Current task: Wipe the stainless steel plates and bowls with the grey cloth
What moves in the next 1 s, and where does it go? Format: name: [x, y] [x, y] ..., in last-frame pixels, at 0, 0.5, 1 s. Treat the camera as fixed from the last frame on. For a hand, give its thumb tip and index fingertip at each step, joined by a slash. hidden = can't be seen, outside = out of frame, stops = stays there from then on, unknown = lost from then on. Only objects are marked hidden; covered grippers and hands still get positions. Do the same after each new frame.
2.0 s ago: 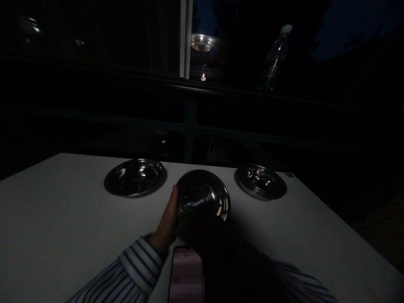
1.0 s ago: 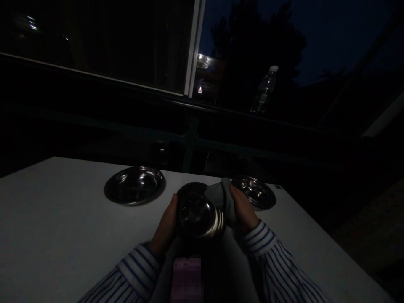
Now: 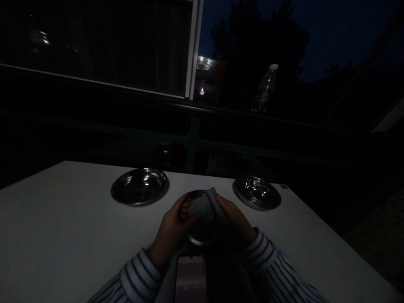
grey cloth: [206, 208] [203, 207] [215, 198]
left hand: [199, 214]/[191, 196] [195, 207]/[195, 202] [177, 200]/[176, 201]
right hand: [214, 196]/[205, 197] [200, 217]/[201, 197] [213, 198]/[210, 192]

